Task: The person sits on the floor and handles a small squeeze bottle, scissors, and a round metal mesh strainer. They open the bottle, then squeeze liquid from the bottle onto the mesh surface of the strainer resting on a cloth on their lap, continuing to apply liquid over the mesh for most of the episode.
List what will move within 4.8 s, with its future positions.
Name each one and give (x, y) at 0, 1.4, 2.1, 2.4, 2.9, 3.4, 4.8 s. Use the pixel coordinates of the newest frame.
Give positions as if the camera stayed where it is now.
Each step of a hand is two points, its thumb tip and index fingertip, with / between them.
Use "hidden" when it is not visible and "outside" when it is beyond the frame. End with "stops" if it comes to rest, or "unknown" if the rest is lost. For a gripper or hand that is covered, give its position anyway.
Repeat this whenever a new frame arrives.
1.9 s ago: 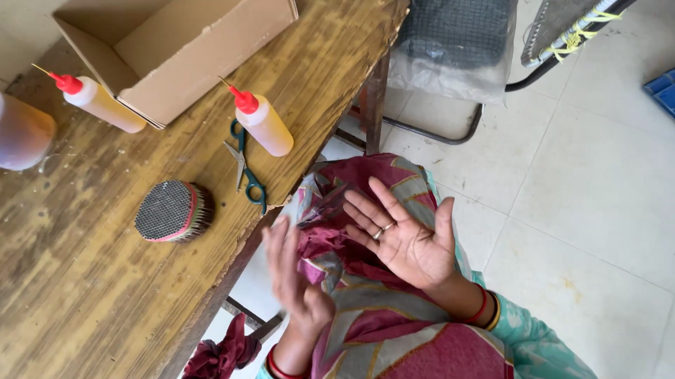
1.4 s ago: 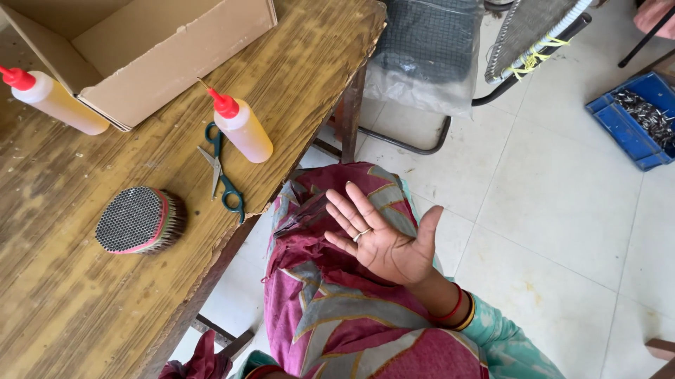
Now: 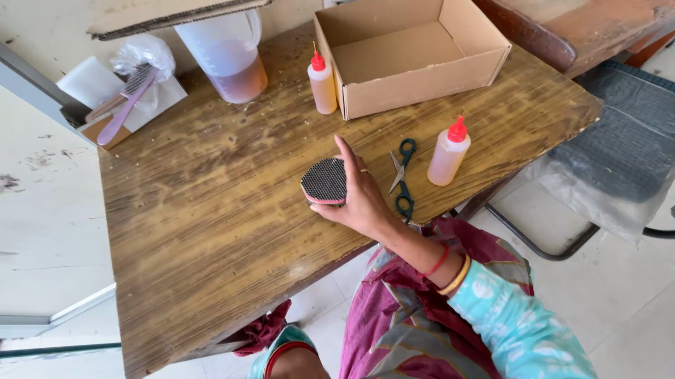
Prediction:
round metal mesh piece with pink band: (326, 182) (517, 277) (552, 116) (516, 112) stops
squeeze bottle with red nozzle: (448, 156) (448, 156) (448, 156) (446, 167) (472, 242) (463, 259) (414, 256)
left hand: outside/(164, 345) (409, 160)/(458, 150) (463, 140)/(421, 107) (467, 173)/(445, 162) (459, 234)/(450, 201) (461, 239)/(455, 229) (392, 253)/(429, 248)
right hand: (315, 208)/(342, 135) (472, 300)/(513, 245) (484, 143)/(539, 95) (467, 164)/(473, 133) (447, 252)/(450, 224) (439, 273)/(441, 242) (471, 215)/(473, 146)

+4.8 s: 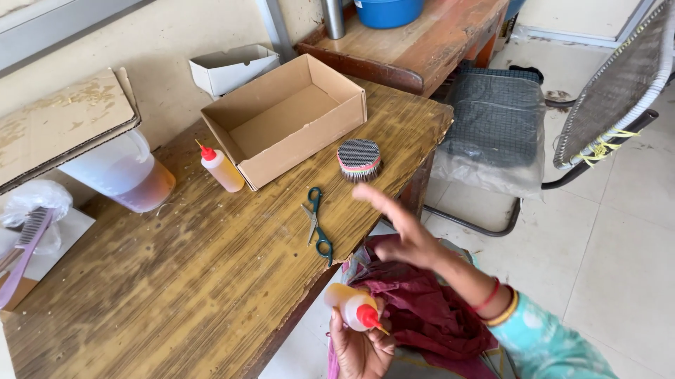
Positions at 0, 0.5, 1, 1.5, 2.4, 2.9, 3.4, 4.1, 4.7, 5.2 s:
round metal mesh piece with pink band: (360, 160) (387, 214) (421, 290) (419, 280) (422, 278) (423, 277) (420, 279) stops
squeeze bottle with red nozzle: (351, 306) (330, 329) (341, 331) (341, 316) (395, 346) (402, 345) (404, 346) (403, 350) stops
left hand: (329, 311)/(364, 293) (315, 355)/(347, 318) (333, 345)/(344, 325) (336, 329)/(341, 307) (414, 349)/(392, 318) (421, 349)/(399, 314) (419, 344)/(401, 314) (422, 347)/(405, 328) (422, 349)/(407, 330) (422, 348)/(406, 335)
right hand: (379, 255)/(365, 187) (380, 260)/(385, 186) (415, 342)/(395, 286) (404, 340)/(390, 275) (402, 331)/(393, 279) stops

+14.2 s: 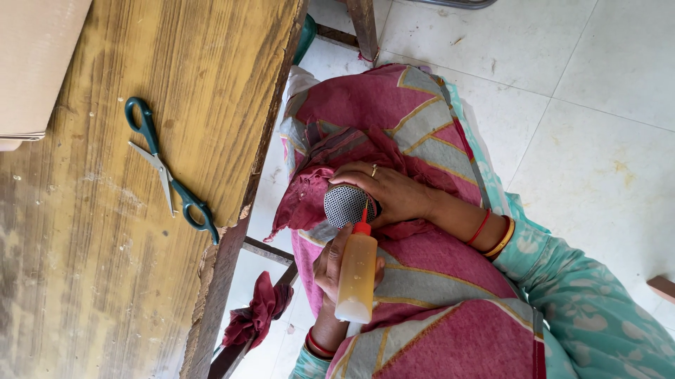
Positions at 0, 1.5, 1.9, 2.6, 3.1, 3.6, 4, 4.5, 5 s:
left hand: (382, 251)/(360, 237) (382, 258)/(351, 236) (382, 258)/(354, 237) (383, 259)/(350, 232) (383, 262)/(351, 236) (384, 262)/(356, 241) (378, 252)/(347, 227) (376, 243)/(349, 222) (378, 245)/(353, 229)

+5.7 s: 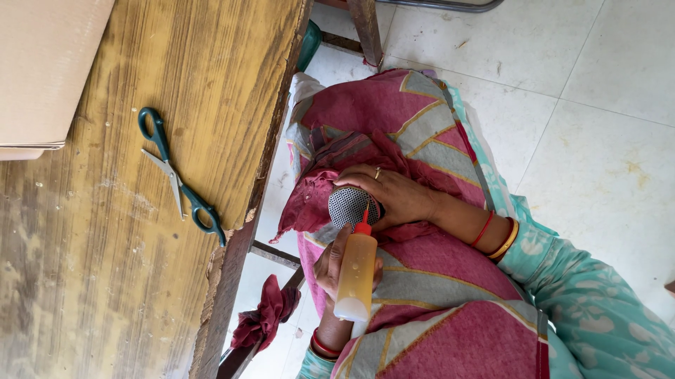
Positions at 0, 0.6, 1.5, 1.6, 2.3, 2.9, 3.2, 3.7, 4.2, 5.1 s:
left hand: (380, 253)/(348, 229) (382, 255)/(348, 229) (382, 260)/(357, 240) (382, 258)/(357, 239) (382, 258)/(353, 236) (384, 264)/(352, 238) (384, 261)/(353, 237) (385, 265)/(355, 240) stops

